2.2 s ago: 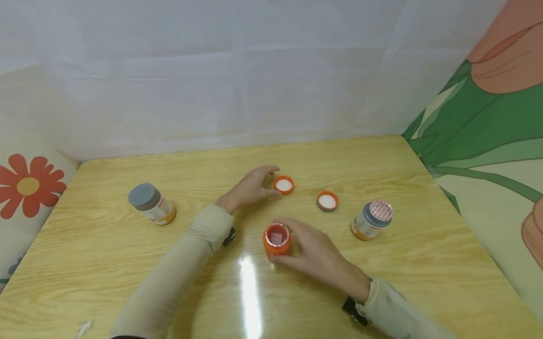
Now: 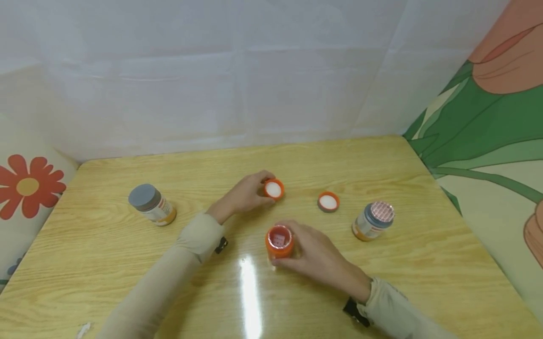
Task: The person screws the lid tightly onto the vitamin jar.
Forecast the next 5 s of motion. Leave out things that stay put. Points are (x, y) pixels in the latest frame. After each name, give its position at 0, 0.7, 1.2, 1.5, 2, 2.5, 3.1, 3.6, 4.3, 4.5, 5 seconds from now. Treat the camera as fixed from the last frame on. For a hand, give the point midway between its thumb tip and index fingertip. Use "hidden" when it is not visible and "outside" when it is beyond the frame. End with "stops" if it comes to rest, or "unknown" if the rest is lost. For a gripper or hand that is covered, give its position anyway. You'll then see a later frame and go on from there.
orange vitamin jar: (280, 242) (283, 243) (287, 244) (290, 244) (290, 245) (293, 248) (299, 254) (297, 256) (290, 256) stops
orange lid: (273, 189) (269, 195) (263, 200) (262, 206) (255, 209) (255, 215) (259, 233) (259, 242) (258, 248) stops
left hand: (277, 191) (272, 198) (266, 203) (265, 209) (259, 212) (258, 218) (262, 236) (261, 246) (262, 253) stops
right hand: (276, 246) (281, 246) (285, 246) (288, 249) (289, 250) (292, 253) (298, 260) (298, 262) (294, 260) (292, 261) (288, 257)

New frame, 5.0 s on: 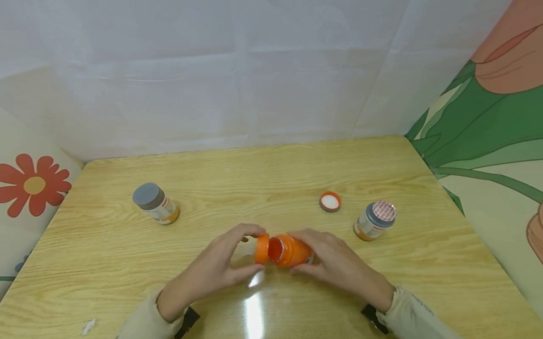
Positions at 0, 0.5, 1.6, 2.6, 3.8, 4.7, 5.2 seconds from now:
orange lid: (262, 249) (267, 250) (269, 251) stops
left hand: (266, 254) (273, 253) (274, 259) (277, 257) (279, 256) (274, 270) (278, 267)

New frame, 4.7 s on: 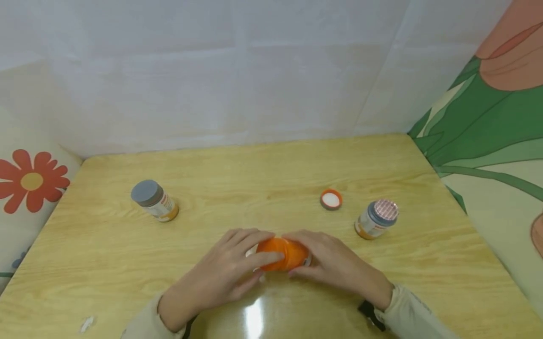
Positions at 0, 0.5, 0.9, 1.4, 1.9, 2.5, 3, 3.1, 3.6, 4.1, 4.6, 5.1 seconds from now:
orange lid: (271, 253) (272, 253) (272, 252) (273, 252) (273, 251) (275, 250) (276, 252) (275, 253) (275, 253) (277, 248) (280, 242) (283, 240)
left hand: (274, 270) (277, 267) (280, 256) (279, 263) (282, 254) (282, 258) (282, 261) (284, 259) (283, 260) (286, 254) (288, 246) (290, 245)

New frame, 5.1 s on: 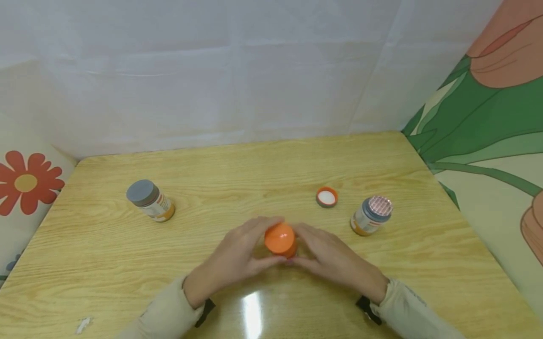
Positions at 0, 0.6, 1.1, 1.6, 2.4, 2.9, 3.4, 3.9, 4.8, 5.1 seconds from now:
orange vitamin jar: (284, 247) (272, 234) (250, 210) (229, 195) (213, 180) stops
orange lid: (279, 237) (270, 222) (246, 196) (223, 179) (205, 164) (202, 162) stops
left hand: (286, 242) (275, 226) (248, 199) (225, 180) (207, 164) (203, 159) (199, 158) (231, 170) (279, 185) (291, 187)
right hand: (286, 248) (296, 240) (296, 241) unknown

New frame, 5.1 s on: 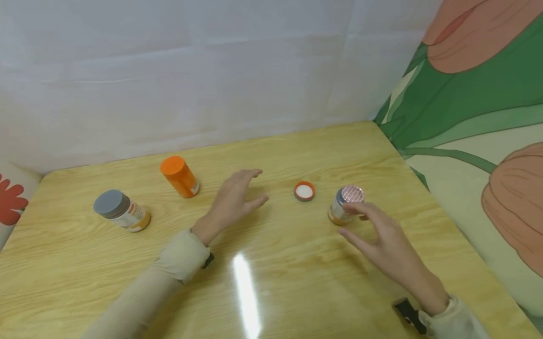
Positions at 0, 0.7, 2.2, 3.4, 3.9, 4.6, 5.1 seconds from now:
gray vitamin jar with white and orange label: (345, 205) (345, 205) (346, 205) (332, 206) (318, 209) (301, 219) (293, 227)
gray lid with orange inner rim: (304, 191) (304, 191) (303, 191) (290, 192) (278, 197) (263, 205) (253, 219)
left hand: (267, 185) (292, 186) (308, 190) (297, 192) (284, 197) (268, 206) (259, 221)
right hand: (348, 222) (362, 205) (350, 202) (335, 206) (318, 209) (302, 221) (295, 231)

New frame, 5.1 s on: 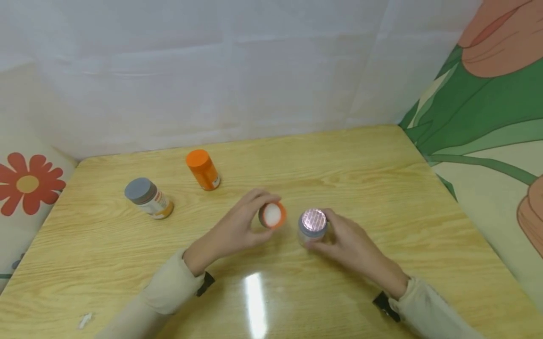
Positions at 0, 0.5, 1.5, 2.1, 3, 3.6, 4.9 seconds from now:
gray vitamin jar with white and orange label: (311, 226) (304, 231) (293, 243) (295, 246) stops
gray lid with orange inner rim: (272, 215) (265, 223) (261, 238) (270, 243) stops
left hand: (278, 217) (267, 228) (264, 244) (273, 247) (281, 251) (278, 257) (275, 246)
right hand: (313, 230) (306, 236) (298, 248) (291, 251) stops

